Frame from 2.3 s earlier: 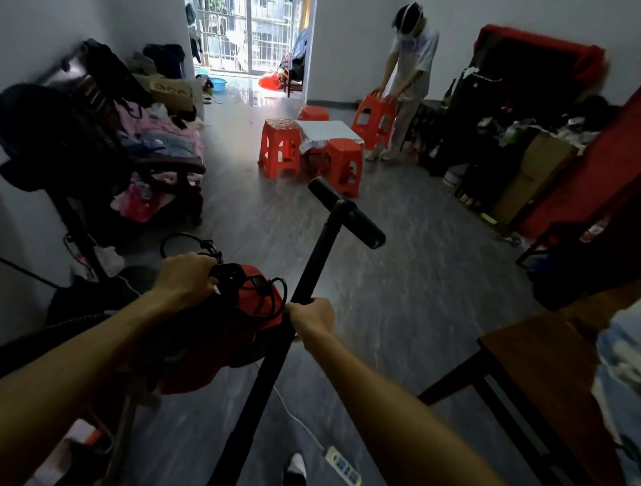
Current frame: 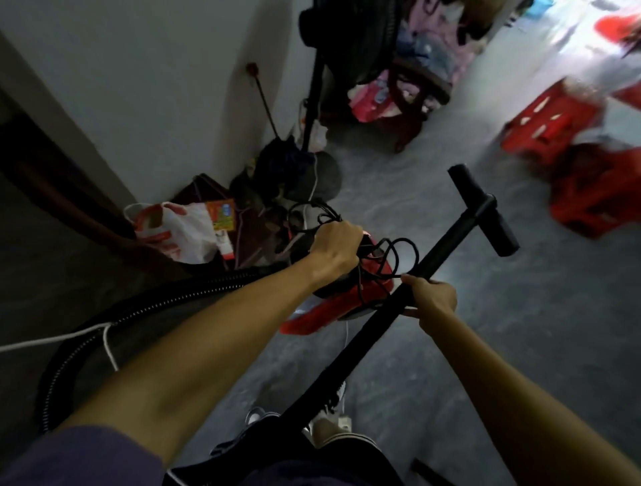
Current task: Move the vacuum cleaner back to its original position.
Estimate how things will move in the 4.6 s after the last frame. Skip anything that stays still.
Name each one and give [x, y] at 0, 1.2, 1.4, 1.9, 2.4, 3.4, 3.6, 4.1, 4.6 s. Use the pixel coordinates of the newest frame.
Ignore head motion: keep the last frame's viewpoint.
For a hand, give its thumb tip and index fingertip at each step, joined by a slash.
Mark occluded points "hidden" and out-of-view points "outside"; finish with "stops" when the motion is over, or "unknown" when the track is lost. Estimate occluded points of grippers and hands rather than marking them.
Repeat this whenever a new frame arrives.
red and black vacuum cleaner with hose and wand: [343, 283] [473, 147] [478, 123] [492, 118] [480, 125] [407, 135] [407, 136] [396, 141] [393, 145]
left hand: [344, 245]/[345, 245] [487, 124]/[483, 122] [493, 104]/[490, 102] [501, 103]/[498, 102] [480, 119]/[482, 118] [408, 130]/[410, 130] [406, 130]/[408, 130] [391, 135]/[393, 135] [390, 138]/[391, 137]
right hand: [400, 278]/[405, 286] [522, 160]/[522, 167] [525, 139]/[526, 145] [525, 131]/[524, 139] [505, 144]/[504, 153] [415, 160]/[416, 165] [411, 158]/[411, 165] [405, 162]/[406, 172] [399, 167]/[398, 177]

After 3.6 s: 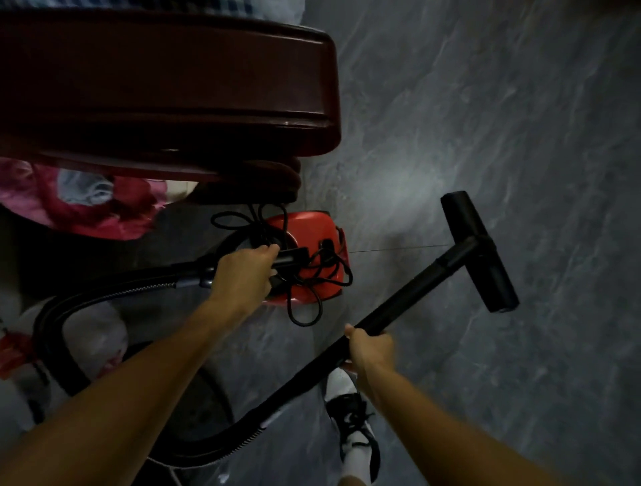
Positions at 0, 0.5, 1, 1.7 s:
red and black vacuum cleaner with hose and wand: [285, 258] [266, 264] [267, 265] [267, 273]
left hand: [271, 267]/[274, 254] [238, 281]/[247, 265] [242, 281]/[245, 262] [266, 290]/[248, 264]
right hand: [342, 326]/[355, 332] [332, 312]/[349, 320] [323, 309]/[334, 319] [347, 297]/[352, 287]

